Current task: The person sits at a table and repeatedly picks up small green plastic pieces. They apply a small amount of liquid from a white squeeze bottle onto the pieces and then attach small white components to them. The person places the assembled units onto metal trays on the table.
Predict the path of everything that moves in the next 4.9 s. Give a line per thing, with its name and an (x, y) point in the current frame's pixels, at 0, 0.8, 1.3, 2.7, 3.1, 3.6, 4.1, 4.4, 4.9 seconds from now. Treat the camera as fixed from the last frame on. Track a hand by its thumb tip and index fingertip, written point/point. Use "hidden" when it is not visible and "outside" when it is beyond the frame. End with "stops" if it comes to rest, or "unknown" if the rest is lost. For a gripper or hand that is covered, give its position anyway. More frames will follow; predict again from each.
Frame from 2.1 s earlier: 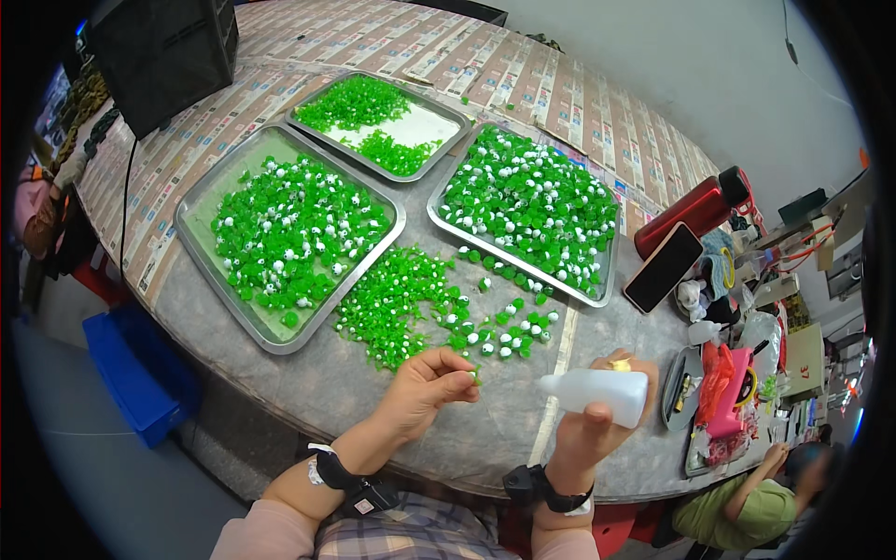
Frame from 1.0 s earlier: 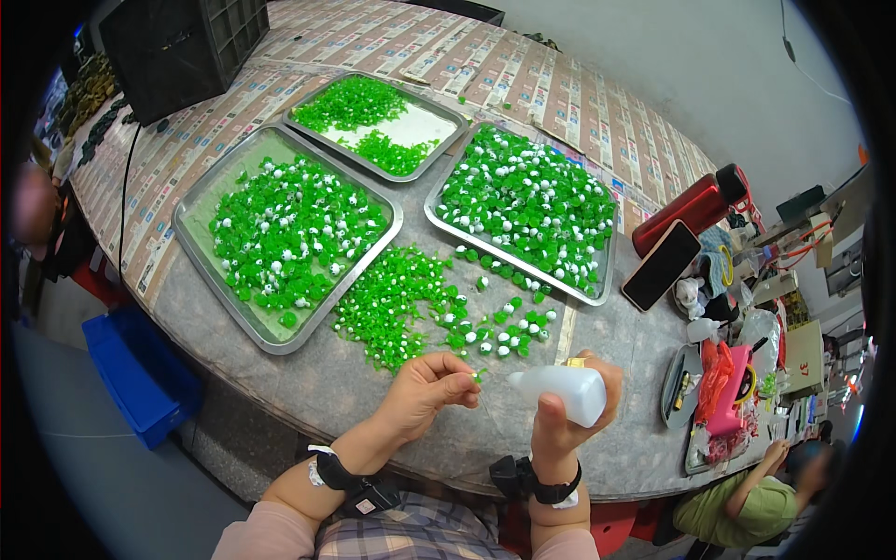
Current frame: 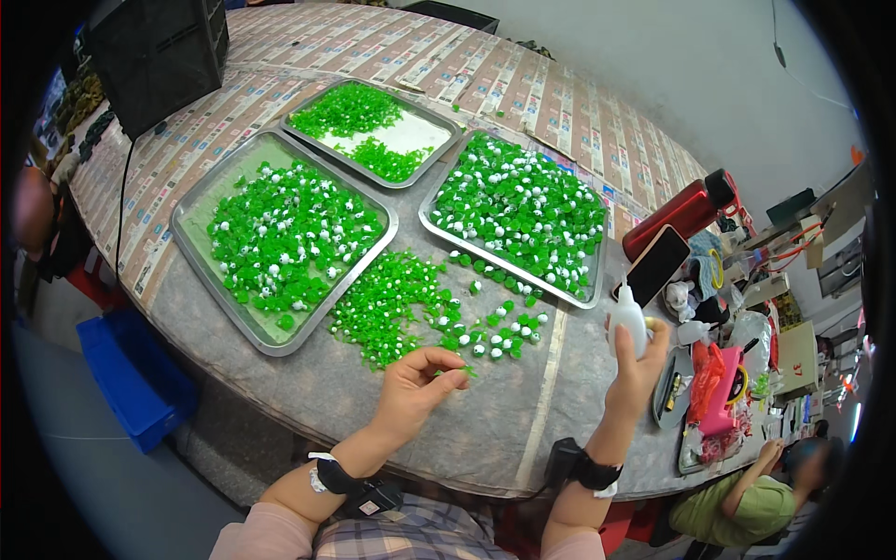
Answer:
white squeeze bottle: (627, 322) (615, 337) stops
white and green plastic ball: hidden (541, 334) (487, 368) (486, 370) (482, 372) (483, 380) (424, 328) hidden hidden
left hand: (459, 376)/(458, 366) (460, 374)/(461, 366) (462, 377)/(467, 370) (458, 369)/(462, 361) (460, 374)/(463, 365) (469, 387)/(468, 379) (406, 334)/(406, 326) (337, 291)/(349, 277) (458, 372)/(466, 382)
right hand: (625, 330)/(640, 324) (537, 347)/(549, 336) (490, 380)/(492, 356) (491, 380)/(494, 362) (488, 379)/(487, 363) (491, 382)/(484, 361) (486, 370)/(486, 357) (461, 386)/(471, 375) (487, 383)/(493, 376)

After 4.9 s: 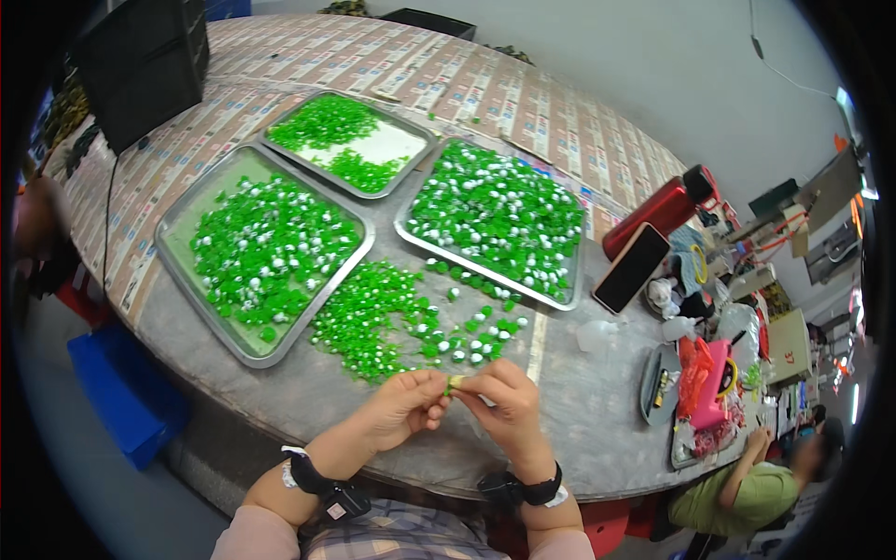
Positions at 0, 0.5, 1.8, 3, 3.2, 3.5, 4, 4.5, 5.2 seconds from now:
white squeeze bottle: (595, 336) (597, 333) (532, 402) (535, 399) (595, 329) (602, 328) (593, 334) stops
left hand: (437, 378)/(446, 387) (439, 382)/(446, 380) (443, 388)/(446, 387) (439, 390)/(442, 382) (434, 386)/(434, 380) (430, 388)/(434, 381) (427, 388)/(429, 382) (427, 385)/(430, 378) (425, 379)/(431, 375)
right hand: (466, 387)/(471, 380) (587, 335)/(609, 323) (496, 409)/(535, 383) (505, 409)/(542, 379) (591, 335)/(604, 330) (600, 332)/(618, 319) (467, 362)/(467, 344) (458, 386)/(452, 367) (458, 385)/(457, 366)

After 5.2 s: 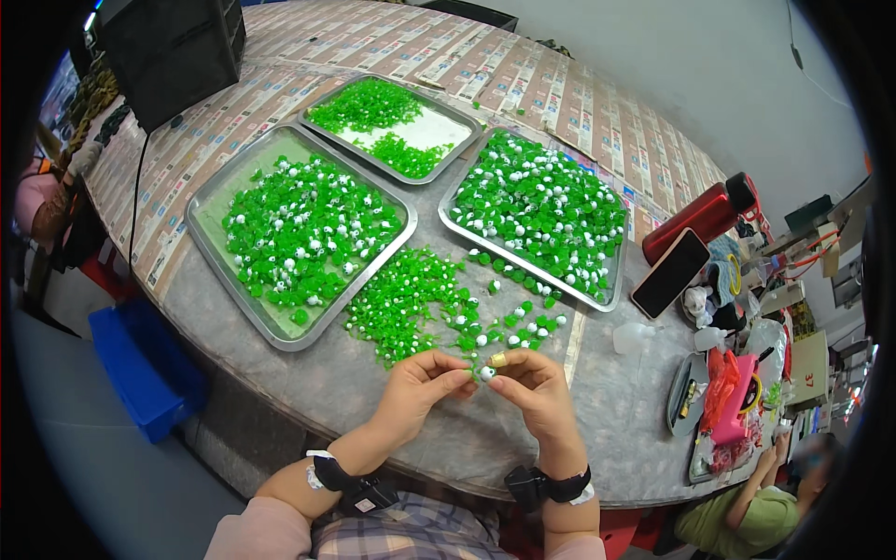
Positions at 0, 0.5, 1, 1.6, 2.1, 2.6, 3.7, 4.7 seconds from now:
white squeeze bottle: (630, 339) (630, 339) (630, 339) (630, 339) (630, 339) (630, 339) (582, 390) (593, 395)
small green plastic piece: hidden hidden hidden hidden (496, 369) (475, 349) hidden (496, 365)
left hand: (461, 372)/(466, 369) (466, 384)/(465, 377) (459, 387)/(458, 380) (434, 315)/(435, 299) (487, 378)/(503, 360) (467, 346)/(477, 338) unknown
right hand: (494, 381)/(494, 362) (488, 385)/(485, 368) (486, 387)/(483, 364) (471, 383)/(477, 375) (503, 378)/(510, 369) (663, 338)/(676, 337) (558, 405)/(600, 377) (582, 409)/(609, 383)

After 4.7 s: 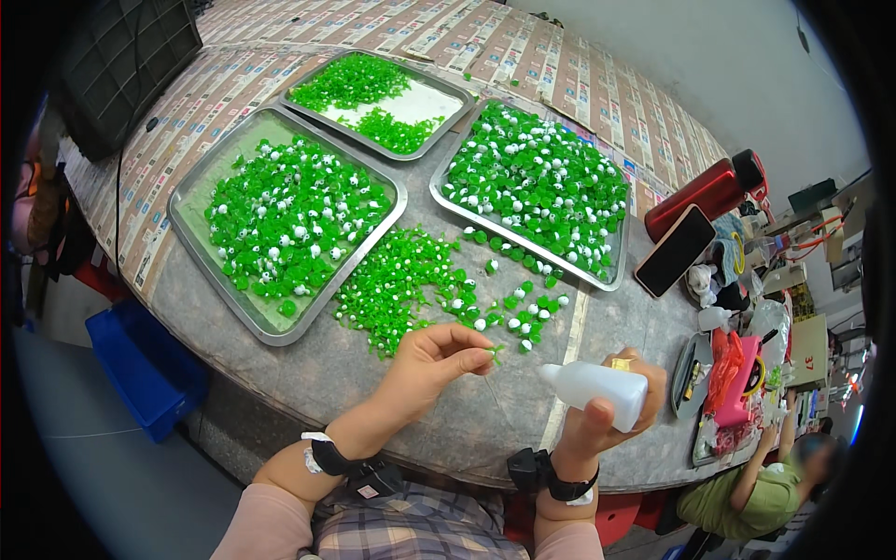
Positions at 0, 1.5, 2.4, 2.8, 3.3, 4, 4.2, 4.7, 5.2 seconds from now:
white squeeze bottle: (602, 391) (644, 323) stops
white and green plastic ball: hidden (527, 347) (500, 353) (508, 346) (498, 349) (474, 325) hidden hidden hidden
left hand: (483, 355)/(488, 348) (476, 342)/(479, 336) (477, 347)/(484, 340) (471, 340)/(476, 332) (479, 351)/(484, 345) (457, 325)/(459, 319) (312, 242)/(326, 230) (489, 313)/(500, 295) (495, 345)/(505, 335)
right hand: (591, 406)/(618, 374) (541, 348)/(542, 340) (505, 361)/(505, 343) (513, 354)/(516, 335) (506, 358)/(507, 339) (522, 345)/(521, 320) (524, 324)/(527, 316) (537, 306)/(538, 297) (645, 334)/(650, 327)

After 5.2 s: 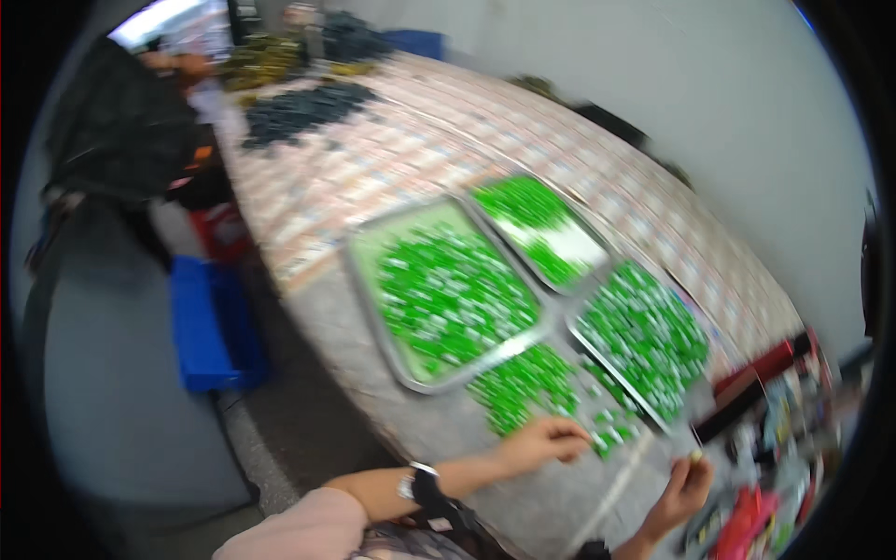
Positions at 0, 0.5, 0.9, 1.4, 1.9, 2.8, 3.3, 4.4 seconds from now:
white squeeze bottle: (687, 460) (687, 461) (698, 477) (645, 482) (642, 482) (642, 483) (710, 449) (685, 458)
right hand: (686, 463)/(691, 458) (679, 463)/(690, 459) (693, 481)/(715, 465) (632, 481)/(663, 466) (624, 479)/(660, 465) (632, 482)/(659, 467) (708, 449)/(717, 448) (616, 459)/(627, 445)

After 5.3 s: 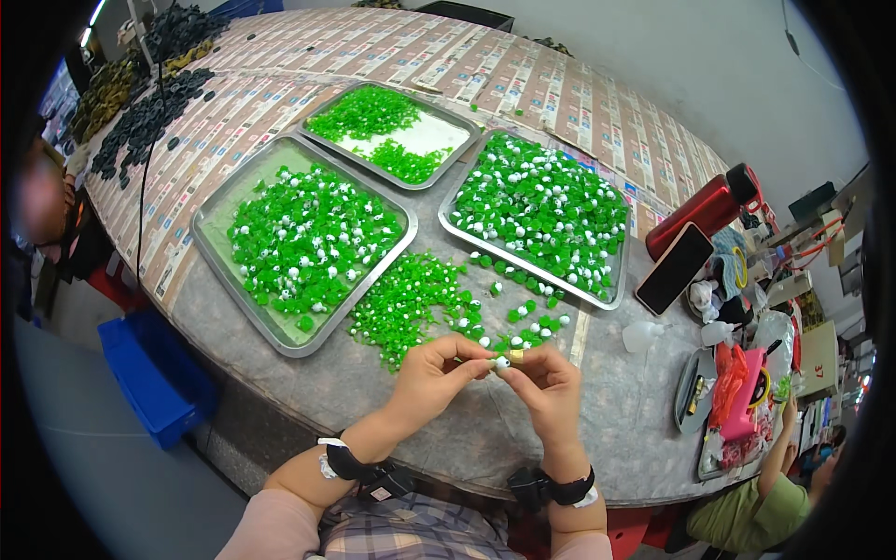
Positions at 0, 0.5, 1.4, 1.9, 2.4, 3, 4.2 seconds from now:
white squeeze bottle: (640, 336) (640, 336) (640, 336) (640, 336) (640, 336) (651, 368) (580, 383)
left hand: (485, 366)/(488, 360) (492, 379)/(489, 372) (436, 316)/(451, 312) (486, 352)/(500, 345) (475, 349)/(484, 345) (480, 359)/(496, 348) (481, 362)/(485, 366)
right hand: (505, 375)/(512, 360) (512, 379)/(507, 360) (511, 337)/(516, 329) (507, 361)/(515, 347) (669, 334)/(685, 326) (650, 391)/(667, 350) (550, 398)/(600, 359)

